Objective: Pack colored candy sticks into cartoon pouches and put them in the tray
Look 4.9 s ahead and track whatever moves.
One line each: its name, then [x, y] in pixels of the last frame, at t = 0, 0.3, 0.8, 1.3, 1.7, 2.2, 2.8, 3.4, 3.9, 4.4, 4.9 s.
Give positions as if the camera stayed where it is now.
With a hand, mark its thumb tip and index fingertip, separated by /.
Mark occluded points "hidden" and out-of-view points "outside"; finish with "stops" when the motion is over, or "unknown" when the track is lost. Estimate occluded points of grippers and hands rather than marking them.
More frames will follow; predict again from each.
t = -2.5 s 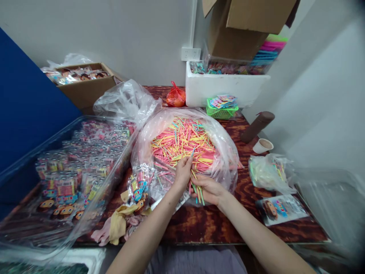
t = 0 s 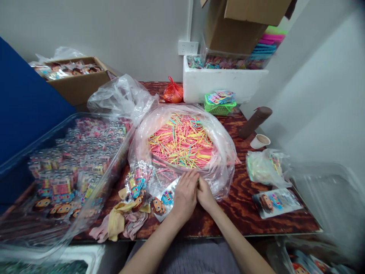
silver cartoon pouch: [166, 200] [166, 200] [175, 198] [176, 197] [176, 197] [176, 198] [177, 196] [176, 196] [175, 196] [172, 197] [168, 196]
bunch of green and yellow candy sticks: [199, 181] [199, 181] [204, 183] [204, 187] [203, 188] [202, 189] [203, 189] [201, 189] [202, 188] [193, 163] [202, 151]
left hand: [194, 185]/[201, 174] [189, 188]/[193, 176] [173, 191]/[173, 194] [171, 185]/[170, 195] [171, 181]/[169, 190] [172, 185]/[172, 188] [171, 181]/[168, 193] [170, 182]/[167, 184] [171, 186]/[169, 187] [173, 188]/[175, 191] [174, 190]/[178, 191]
right hand: [193, 184]/[187, 175] [197, 184]/[191, 178] [199, 183]/[195, 184] [198, 185]/[194, 186] [197, 186]/[193, 186] [197, 187]/[192, 187] [197, 186]/[192, 187] [197, 187]/[192, 188] [197, 186]/[192, 188] [194, 169]/[190, 171] [198, 148]/[197, 149]

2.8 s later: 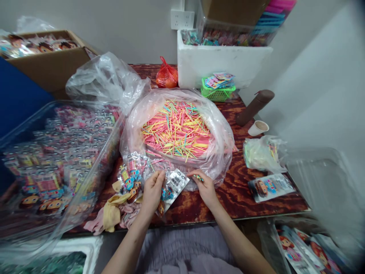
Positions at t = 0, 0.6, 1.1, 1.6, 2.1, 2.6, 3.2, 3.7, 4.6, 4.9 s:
silver cartoon pouch: [171, 190] [170, 188] [170, 189] [170, 189] [169, 188] [174, 188] [172, 191] [162, 198] [148, 205] [147, 198]
bunch of green and yellow candy sticks: [199, 179] [197, 178] [198, 178] [189, 153] [198, 140] [191, 164] [185, 167] [172, 179] [152, 197] [148, 190]
left hand: [165, 173]/[162, 184] [164, 173]/[162, 176] [165, 177]/[164, 178] [168, 179]/[170, 182] [169, 181]/[173, 183] [173, 184]/[177, 185] [174, 186]/[179, 184] [167, 184]/[170, 181] [127, 177]/[118, 165] [125, 177]/[106, 163]
right hand: [193, 176]/[188, 177] [193, 176]/[188, 178] [192, 176]/[188, 178] [190, 159]/[185, 161] [194, 136]/[192, 138] [190, 156]/[189, 159] [180, 163]/[180, 165] [177, 177]/[173, 166] [157, 179]/[158, 185] [150, 174]/[151, 178]

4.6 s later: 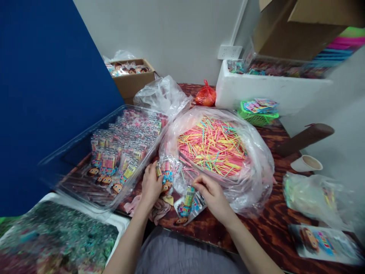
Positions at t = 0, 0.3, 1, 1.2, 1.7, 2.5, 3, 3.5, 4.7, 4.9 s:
silver cartoon pouch: [186, 204] [181, 199] [174, 200] [180, 191] [183, 191] [181, 170] [183, 165] [185, 188] stops
bunch of green and yellow candy sticks: [189, 199] [182, 192] [177, 194] [179, 189] [180, 188] hidden hidden hidden hidden [176, 182]
left hand: [162, 175]/[157, 162] [163, 174]/[151, 158] [171, 159]/[171, 163] [172, 154]/[172, 161] [183, 166]/[179, 171] [178, 188]/[186, 176] [185, 188]/[189, 176] [185, 188]/[189, 179] [223, 139]/[210, 128] [218, 135]/[208, 126]
right hand: [195, 184]/[195, 190] [185, 178]/[186, 182] [182, 179]/[183, 183] [185, 177]/[185, 181] [187, 177]/[187, 180] [213, 172]/[206, 169] [215, 163]/[212, 155] [214, 162]/[212, 163] [219, 147]/[217, 150] [215, 152]/[211, 152]

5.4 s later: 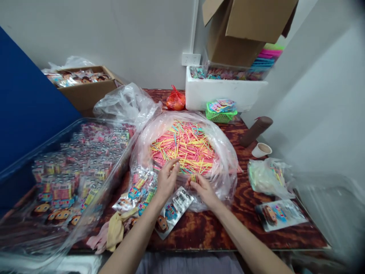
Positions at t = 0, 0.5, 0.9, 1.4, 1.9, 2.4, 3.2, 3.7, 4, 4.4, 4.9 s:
silver cartoon pouch: [173, 212] [173, 212] [178, 206] [176, 210] [173, 209] [170, 207] [166, 210] [165, 208] [173, 209] [174, 211] [165, 214]
bunch of mostly yellow candy sticks: [193, 180] [199, 191] [198, 192] [198, 191] [198, 192] [207, 176] [185, 162] [193, 168] [189, 174] [187, 189] [172, 204]
left hand: [178, 164]/[181, 159] [193, 199]/[193, 180] [178, 201]/[174, 199] [170, 194]/[173, 192] [164, 187]/[162, 196] [169, 192]/[168, 199] [166, 196]/[167, 200] [170, 196]/[172, 204] [175, 197]/[177, 206] [177, 200]/[182, 202] [170, 200]/[173, 195]
right hand: [190, 181]/[190, 182] [193, 191]/[191, 192] [194, 192]/[191, 194] [194, 192]/[191, 194] [194, 192]/[190, 194] [202, 177]/[200, 176] [186, 166]/[184, 167] [188, 163]/[187, 164] [189, 168]/[188, 168] [184, 185]/[182, 187] [178, 197]/[171, 200]

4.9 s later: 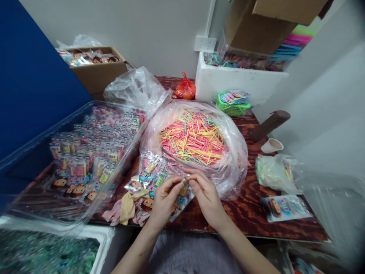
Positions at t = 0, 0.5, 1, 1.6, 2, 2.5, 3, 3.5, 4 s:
silver cartoon pouch: [182, 195] [159, 189] [152, 170] [148, 169] [150, 179] stops
bunch of mostly yellow candy sticks: [184, 188] [159, 188] hidden hidden hidden [149, 174] stops
bunch of pink and yellow candy sticks: hidden hidden hidden hidden [205, 140] [202, 170] [205, 169] [207, 168] [202, 175]
left hand: [182, 184]/[184, 181] [159, 178]/[158, 180] [149, 163]/[151, 165] [151, 165]/[144, 157] [169, 165]/[166, 154] [202, 167]/[206, 162] [214, 194]/[217, 172] [175, 164]/[178, 160] [187, 167]/[189, 167]
right hand: [192, 181]/[185, 184] [196, 175]/[191, 173] [197, 151]/[195, 150] [202, 145]/[200, 146] [205, 143]/[205, 146] [196, 176]/[198, 176] [204, 179]/[199, 176] [209, 171]/[203, 169] [207, 174]/[203, 172]

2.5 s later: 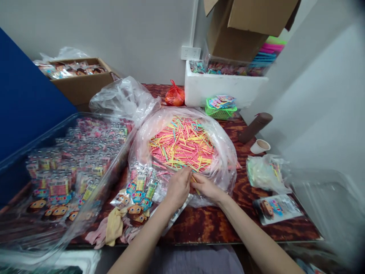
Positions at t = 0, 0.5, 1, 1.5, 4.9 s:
silver cartoon pouch: [179, 211] [179, 211] [179, 211] [179, 211] [169, 210]
bunch of pink and yellow candy sticks: [192, 177] [195, 176] [198, 175] [194, 182] [213, 185]
large clear bag of candy sticks: [182, 152] [182, 152] [184, 152] [184, 152] [181, 165]
left hand: [192, 175]/[196, 169] [205, 202]/[206, 179] [164, 173]/[168, 169] [178, 175]/[181, 174] [166, 199]/[172, 197]
right hand: [187, 184]/[189, 184] [195, 187]/[191, 184] [200, 178]/[194, 176] [199, 181]/[195, 179] [207, 184]/[204, 181]

